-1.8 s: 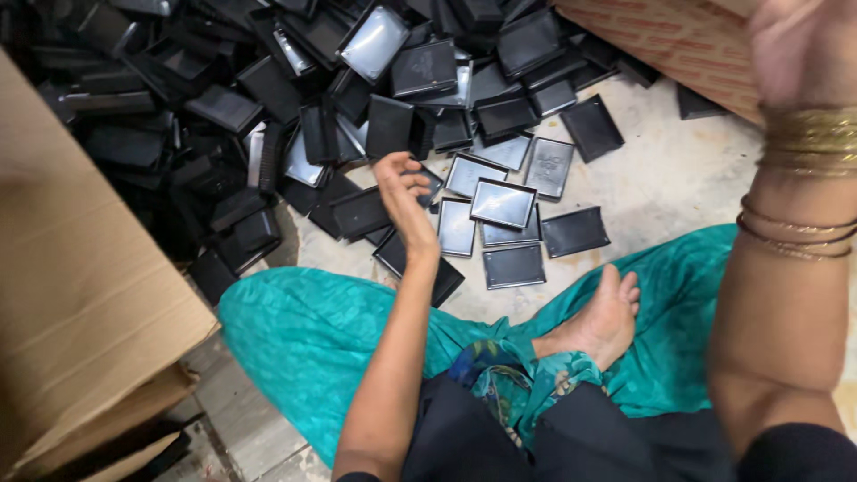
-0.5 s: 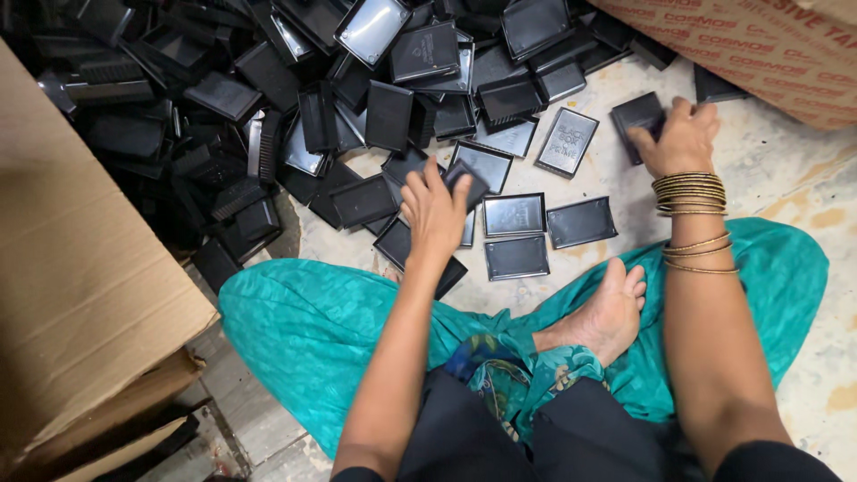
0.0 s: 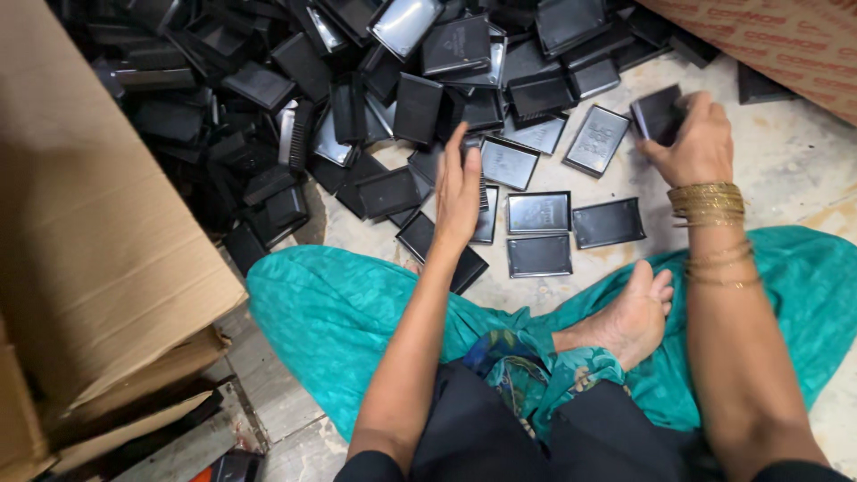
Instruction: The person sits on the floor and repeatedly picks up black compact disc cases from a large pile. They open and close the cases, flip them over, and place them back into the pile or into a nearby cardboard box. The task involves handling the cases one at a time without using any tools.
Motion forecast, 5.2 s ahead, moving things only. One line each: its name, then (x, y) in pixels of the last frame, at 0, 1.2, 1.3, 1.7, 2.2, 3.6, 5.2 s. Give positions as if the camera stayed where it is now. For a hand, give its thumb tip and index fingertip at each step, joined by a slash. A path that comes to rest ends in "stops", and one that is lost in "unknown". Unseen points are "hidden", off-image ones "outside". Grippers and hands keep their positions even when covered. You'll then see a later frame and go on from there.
black plastic case half: (659, 115) (482, 214) (493, 212) hidden hidden hidden hidden
black ribbed case half: (477, 185) (469, 210) (481, 210) hidden hidden hidden hidden
black plastic case: (466, 269) (466, 269) (466, 269) (466, 269) (444, 270) (490, 178) (494, 170)
left hand: (475, 156)/(463, 128) (434, 161)/(455, 182) (446, 156)/(465, 173) (355, 144)/(370, 133) (385, 142)/(393, 138) (490, 166)/(489, 137) (398, 158)/(441, 160)
right hand: (636, 139)/(684, 97) (483, 236)/(492, 215) (489, 232)/(493, 214) (698, 60)/(683, 62) (472, 282)/(452, 261) (517, 161)/(531, 149) (523, 199)/(528, 171)

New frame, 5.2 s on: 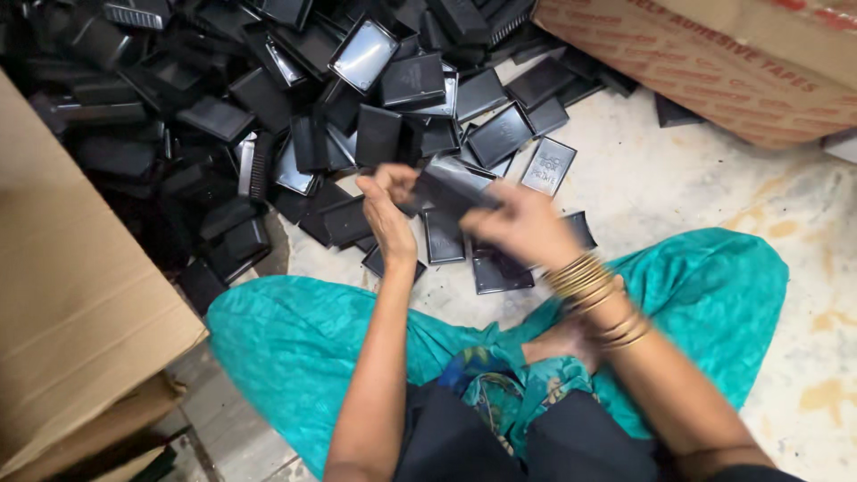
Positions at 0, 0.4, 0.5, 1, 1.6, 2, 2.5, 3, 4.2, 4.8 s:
black plastic case half: hidden hidden hidden (444, 109) (512, 145) (433, 203) (442, 188) (439, 186) hidden hidden
black ribbed case half: hidden hidden hidden hidden (411, 170) (420, 178) (428, 194) (429, 191) hidden hidden
glossy black case half: hidden hidden hidden hidden (504, 199) (504, 199) (504, 199) (504, 199) (502, 200) (548, 183)
black case lid with embossed logo: (548, 167) (548, 167) (548, 167) (548, 167) (548, 167) (548, 167) (548, 167) (548, 167) (548, 167) (574, 150)
left hand: (359, 183)/(401, 184) (334, 191)/(357, 167) (336, 191)/(356, 169) (310, 176)/(310, 167) (424, 188)/(417, 178) (398, 171)/(418, 155) (402, 172)/(433, 153) (402, 177)/(440, 155) (348, 182)/(373, 167) (467, 246)/(433, 211)
right hand: (482, 215)/(484, 189) (521, 52)/(523, 16) (465, 86)/(461, 54) (462, 142)/(474, 121) (505, 166)/(518, 154) (436, 233)/(444, 191) (439, 221)/(449, 161) (432, 227)/(453, 160) (510, 210)/(507, 170) (541, 175)/(583, 150)

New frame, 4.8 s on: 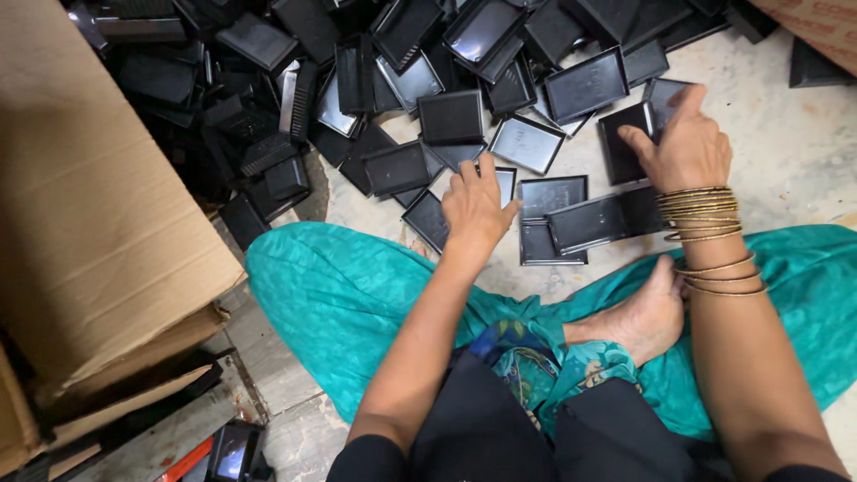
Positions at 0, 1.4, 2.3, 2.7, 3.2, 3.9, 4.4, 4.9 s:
glossy black case tray: (499, 189) (482, 162) (484, 176) (495, 199) hidden hidden hidden hidden
glossy black case half: (625, 143) (490, 165) (492, 170) (498, 201) hidden hidden hidden hidden
black case lid with embossed logo: (666, 104) (654, 122) stops
bunch of black plastic cases: (248, 123) (248, 123) (248, 123) (248, 123) (248, 123) (317, 137) (307, 108) (308, 130)
left hand: (518, 205)/(485, 163) (448, 129)/(490, 104) (427, 133)/(458, 100) (459, 117)/(474, 139) (284, 231)/(279, 223) (306, 117)/(319, 110) (270, 103)/(272, 124) (165, 97)/(147, 118)
right hand: (617, 132)/(676, 104) (497, 202)/(503, 156) (493, 207)/(509, 137) (502, 214)/(519, 191) (594, 152)/(593, 130) (565, 184)/(555, 168) (567, 204)/(562, 183) (556, 202)/(555, 185)

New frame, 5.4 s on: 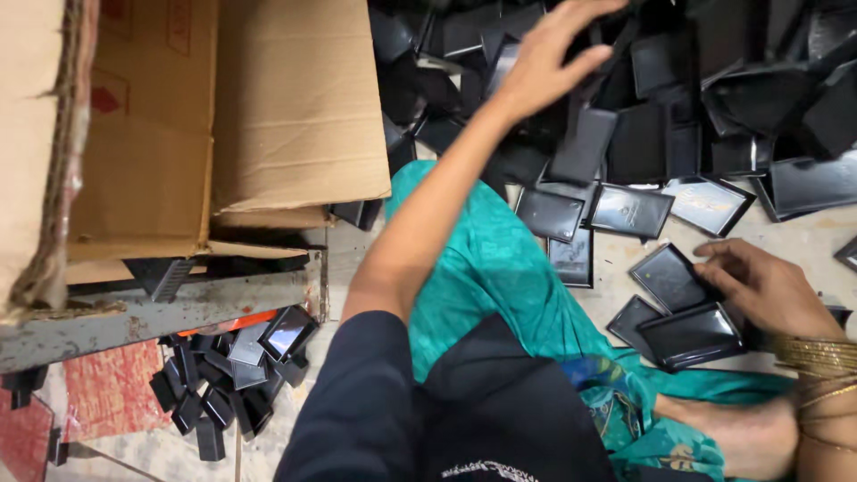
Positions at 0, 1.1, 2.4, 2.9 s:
bunch of black plastic cases: (576, 114) (593, 128) (672, 116) (601, 135)
left hand: (598, 43)/(595, 9) (584, 36)/(579, 27) (761, 22)/outside (357, 233)/(351, 231)
right hand: (705, 270)/(702, 255) (684, 276)/(692, 268) stops

